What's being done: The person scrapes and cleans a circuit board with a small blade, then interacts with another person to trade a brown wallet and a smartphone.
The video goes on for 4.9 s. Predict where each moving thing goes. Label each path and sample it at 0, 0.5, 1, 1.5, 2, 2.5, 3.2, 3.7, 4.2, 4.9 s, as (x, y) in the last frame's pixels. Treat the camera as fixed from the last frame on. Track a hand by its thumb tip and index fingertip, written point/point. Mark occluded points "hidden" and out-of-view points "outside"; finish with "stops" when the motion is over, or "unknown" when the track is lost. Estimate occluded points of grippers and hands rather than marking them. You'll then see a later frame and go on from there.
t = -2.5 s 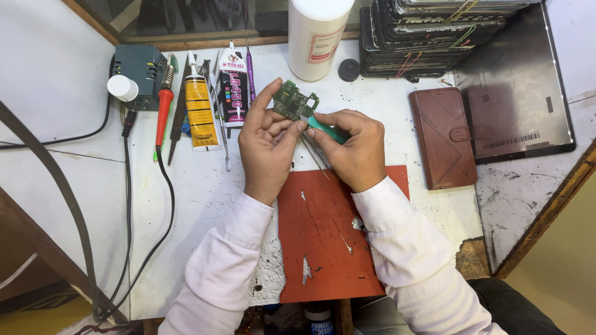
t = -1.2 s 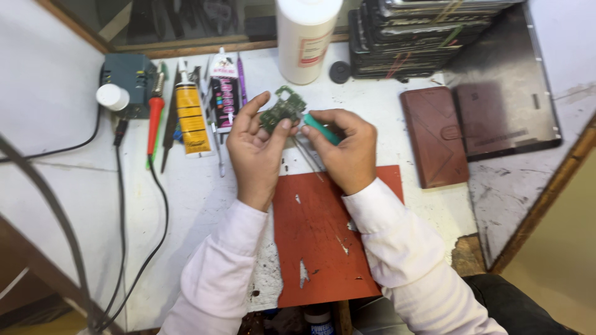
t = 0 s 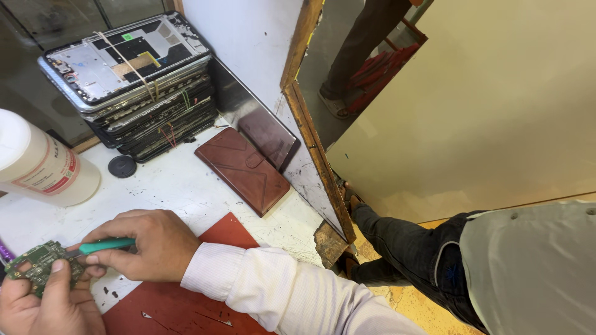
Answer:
small green circuit board: (45, 266) (57, 281) (47, 285) (48, 286) (50, 283) (49, 285) (48, 285) (49, 286) (50, 284) (33, 292)
green-handled utility knife: (105, 246) (112, 262) (101, 269) (100, 269) (99, 269) (101, 270) (101, 271) (101, 271) (101, 269) (88, 260)
left hand: (63, 268)/(57, 263) (76, 277)/(66, 267) (74, 286)/(55, 276) (67, 284)/(60, 276) (68, 279)/(63, 277) (69, 283)/(60, 273) (69, 284)/(61, 284) (70, 283)/(61, 286) (70, 282)/(63, 278) (66, 285)/(32, 275)
right hand: (89, 263)/(88, 250) (85, 280)/(79, 265) (81, 281)/(75, 268) (80, 282)/(76, 266) (80, 282)/(75, 266) (84, 281)/(82, 267) (84, 283)/(83, 267) (83, 284)/(81, 267) (84, 282)/(82, 265) (82, 263)/(84, 259)

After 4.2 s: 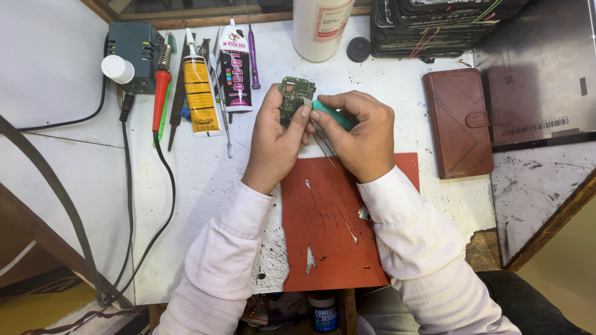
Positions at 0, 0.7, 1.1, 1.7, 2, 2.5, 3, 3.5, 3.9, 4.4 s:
small green circuit board: (296, 98) (284, 95) (304, 101) (305, 100) (301, 97) (292, 91) (297, 101) (293, 99) (302, 100) (305, 102)
green-handled utility knife: (332, 114) (331, 99) (352, 103) (350, 104) (347, 106) (340, 90) (339, 104) (333, 110) (352, 98) (360, 99)
left hand: (308, 107)/(305, 99) (304, 107)/(290, 81) (316, 111)/(305, 96) (313, 110)/(313, 108) (309, 106)/(302, 92) (294, 96)/(283, 74) (284, 89)/(290, 71) (282, 89)/(282, 72) (296, 108)/(292, 100) (295, 110)/(292, 94)
right hand: (317, 114)/(323, 100) (330, 99)/(326, 96) (326, 101)/(331, 86) (325, 102)/(329, 91) (324, 103)/(327, 94) (335, 91)/(337, 90) (324, 103)/(325, 82) (315, 109)/(316, 83) (329, 99)/(330, 81) (336, 99)/(339, 77)

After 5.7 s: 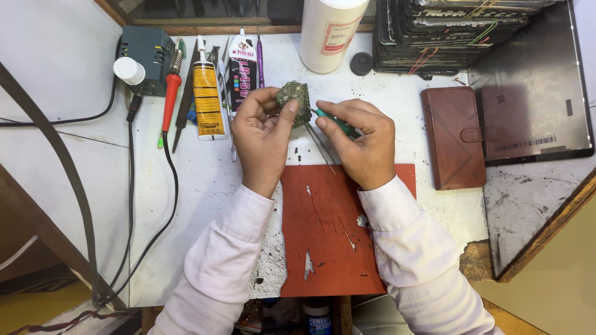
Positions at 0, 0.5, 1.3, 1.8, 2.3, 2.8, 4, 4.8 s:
small green circuit board: (294, 101) (304, 103) (305, 100) (303, 100) (306, 98) stops
left hand: (294, 101)/(282, 87) (292, 101)/(292, 89) (301, 109)/(279, 74) (301, 110)/(288, 83) (305, 112)/(293, 84) (304, 110)/(289, 74) (310, 115)/(298, 80) (307, 113)/(292, 77)
right hand: (320, 122)/(320, 103) (316, 124)/(324, 108) (327, 114)/(333, 102) (325, 116)/(333, 104) (322, 119)/(327, 106) (323, 119)/(329, 106) stops

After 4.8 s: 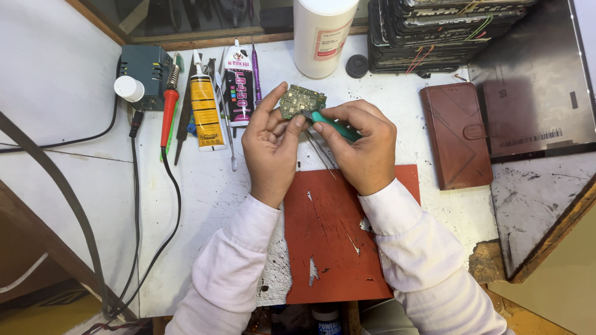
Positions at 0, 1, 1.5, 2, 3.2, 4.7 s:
small green circuit board: (302, 102) (303, 107) (293, 112) (292, 113) (300, 124) (291, 124)
green-handled utility knife: (335, 126) (336, 126) (333, 126) (332, 128) (322, 129) (312, 125)
left hand: (302, 118)/(284, 84) (304, 119)/(286, 90) (296, 118)/(273, 98) (292, 117)/(284, 98) (299, 127)/(289, 120) (296, 131)/(283, 102)

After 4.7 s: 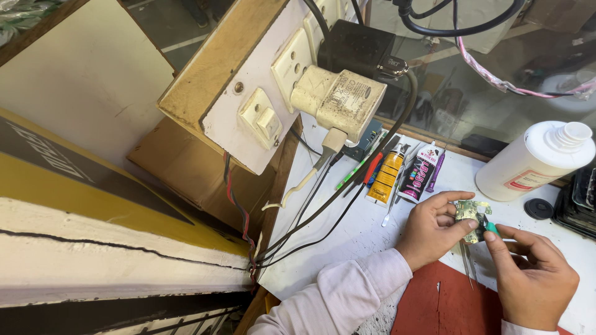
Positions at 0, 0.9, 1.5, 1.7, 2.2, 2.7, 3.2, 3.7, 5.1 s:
small green circuit board: (471, 217) (476, 218) (474, 218) (478, 217) (474, 217) (476, 212) (478, 213) (469, 201) (470, 197)
green-handled utility knife: (491, 229) (492, 229) (489, 228) (493, 229) (490, 228) (490, 228) (492, 228) (506, 223) (491, 224)
left hand: (474, 224)/(474, 197) (478, 225)/(477, 202) (478, 223)/(475, 199) (476, 219)/(477, 195) (465, 207)/(475, 202) (467, 216)/(471, 187) (470, 217)/(473, 190) (461, 207)/(454, 193) (463, 204)/(459, 184)
right hand: (491, 234)/(500, 230) (490, 233)/(498, 230) (490, 233)/(498, 229) (490, 234)/(499, 230) (488, 234)/(497, 230) (489, 233)/(498, 229) (491, 232)/(500, 228) (499, 233)/(512, 221) (494, 238)/(502, 228)

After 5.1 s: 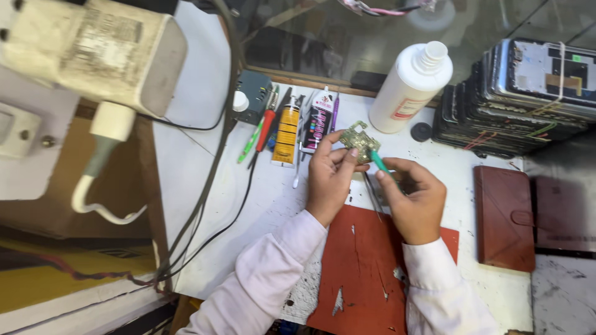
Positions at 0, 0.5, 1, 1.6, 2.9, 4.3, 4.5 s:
small green circuit board: (359, 142) (357, 141) (387, 154) (382, 153) (385, 155) (374, 138) (371, 135)
green-handled utility knife: (380, 164) (387, 171) (429, 168) (424, 168) (430, 172) (402, 173) (404, 168)
left hand: (354, 151)/(349, 133) (353, 149)/(346, 132) (379, 164)/(359, 129) (429, 248)/(434, 243) (458, 300)/(451, 300) (365, 142)/(364, 135) (363, 140)/(360, 130)
right hand: (384, 175)/(389, 164) (385, 175)/(391, 162) (402, 163)/(403, 160) (403, 164)/(403, 162) (404, 167)/(404, 165) (385, 170)/(390, 157) (397, 169)/(404, 160)

